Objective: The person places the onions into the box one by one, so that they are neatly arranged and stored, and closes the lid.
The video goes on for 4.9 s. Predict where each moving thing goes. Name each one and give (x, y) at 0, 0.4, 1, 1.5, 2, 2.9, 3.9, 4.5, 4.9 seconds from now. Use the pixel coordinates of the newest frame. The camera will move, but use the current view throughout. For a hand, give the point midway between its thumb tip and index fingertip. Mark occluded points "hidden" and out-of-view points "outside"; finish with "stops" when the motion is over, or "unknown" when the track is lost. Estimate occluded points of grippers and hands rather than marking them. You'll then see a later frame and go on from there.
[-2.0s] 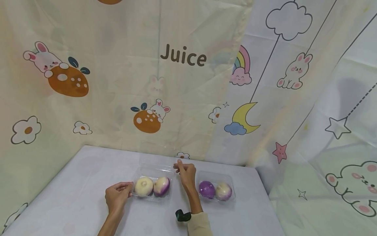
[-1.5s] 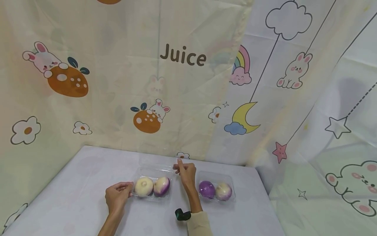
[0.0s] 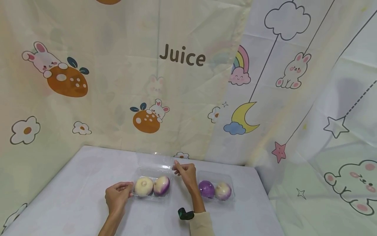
right hand: (175, 166) (174, 169) (173, 170) (173, 172) (173, 173) stops

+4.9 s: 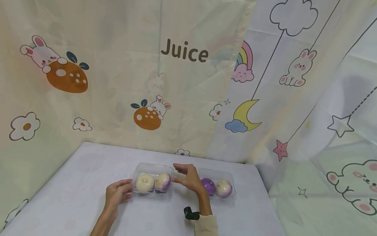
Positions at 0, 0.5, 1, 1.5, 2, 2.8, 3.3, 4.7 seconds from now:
left hand: (132, 183) (132, 183) (133, 183) (133, 184) (133, 187) (134, 190) (135, 190) (140, 185)
right hand: (173, 173) (177, 174) (174, 188) (173, 193) (172, 193) (172, 193) (173, 192) (177, 188)

